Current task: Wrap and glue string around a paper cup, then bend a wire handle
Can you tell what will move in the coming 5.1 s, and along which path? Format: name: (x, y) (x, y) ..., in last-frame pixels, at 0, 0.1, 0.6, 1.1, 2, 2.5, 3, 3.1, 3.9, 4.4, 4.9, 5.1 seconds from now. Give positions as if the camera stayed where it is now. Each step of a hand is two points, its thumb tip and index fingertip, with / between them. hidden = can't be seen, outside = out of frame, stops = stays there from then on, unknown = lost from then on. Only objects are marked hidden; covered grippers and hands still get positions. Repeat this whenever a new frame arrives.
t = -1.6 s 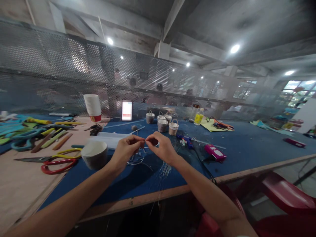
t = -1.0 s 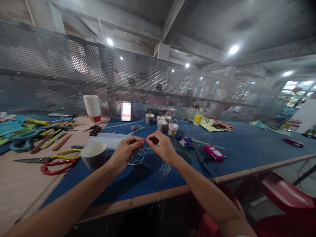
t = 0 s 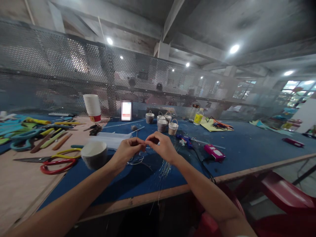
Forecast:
thin white string: (141, 155) (141, 155) (140, 155) (140, 155) (140, 154) (141, 154) (139, 155) (139, 156) (148, 147) (148, 149) (146, 148) (141, 150)
left hand: (147, 146)/(146, 146) (148, 146)/(146, 147) (147, 142)/(144, 143) (145, 142)/(144, 142) (146, 141)/(143, 143) (144, 141)/(143, 141) (144, 140)/(144, 140) (144, 140)/(144, 140) (147, 142)/(149, 145) (149, 144)/(148, 146) (147, 142)/(146, 144) (146, 139)/(145, 142)
right hand: (147, 142)/(147, 142) (147, 141)/(147, 142) (147, 141)/(147, 142) (147, 144)/(146, 144) (147, 142)/(146, 142) (146, 142)/(146, 142) (145, 138)/(145, 141) (144, 138)/(145, 140) (150, 135)/(151, 136) (150, 136)/(149, 137) (148, 136)/(146, 137) (147, 134)/(145, 136)

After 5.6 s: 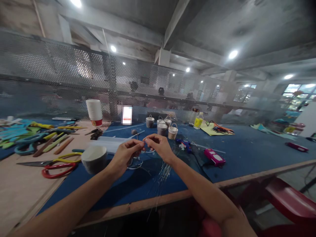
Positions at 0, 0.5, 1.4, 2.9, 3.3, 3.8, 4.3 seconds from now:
thin white string: (141, 154) (141, 157) (138, 159) (135, 157) (136, 159) stops
right hand: (146, 140)/(144, 141) (145, 141)/(143, 142) (146, 144)/(144, 144) (141, 145)/(140, 145) (143, 141)/(144, 141) (142, 144)/(143, 144) (144, 144)/(145, 144)

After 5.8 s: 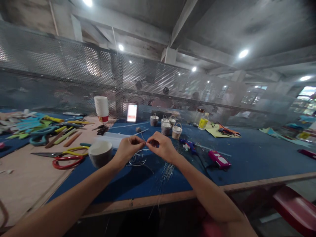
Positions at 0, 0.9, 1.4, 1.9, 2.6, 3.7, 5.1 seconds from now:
left hand: (147, 145)/(144, 146) (148, 147)/(145, 147) (146, 142)/(144, 145) (149, 148)/(146, 149) (149, 149)/(146, 150) (146, 143)/(145, 146) (150, 150)/(147, 152)

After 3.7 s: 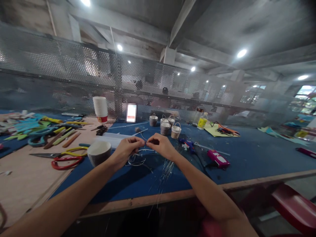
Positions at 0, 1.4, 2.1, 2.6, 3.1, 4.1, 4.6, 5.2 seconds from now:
left hand: (145, 142)/(144, 146) (149, 150)/(146, 152) (147, 142)/(145, 144) (146, 141)/(145, 143) (147, 144)/(148, 142) (149, 145)/(147, 145) (147, 141)/(146, 141) (147, 145)/(147, 144)
right hand: (146, 144)/(147, 144) (146, 145)/(147, 145) (147, 140)/(147, 140) (150, 136)/(150, 137) (151, 136)/(151, 136) (150, 138)/(148, 137) (148, 140)/(147, 139) (148, 141)/(148, 141)

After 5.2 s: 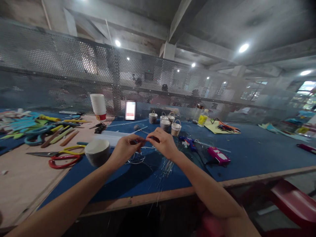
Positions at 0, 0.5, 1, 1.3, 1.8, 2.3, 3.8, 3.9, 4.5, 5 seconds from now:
left hand: (146, 143)/(146, 142) (149, 147)/(149, 147) (145, 140)/(144, 140) (146, 146)/(145, 147) (146, 143)/(146, 143) (144, 145)/(144, 146) (147, 143)/(146, 144) (146, 141)/(144, 142) (147, 148)/(145, 150) (143, 141)/(142, 142)

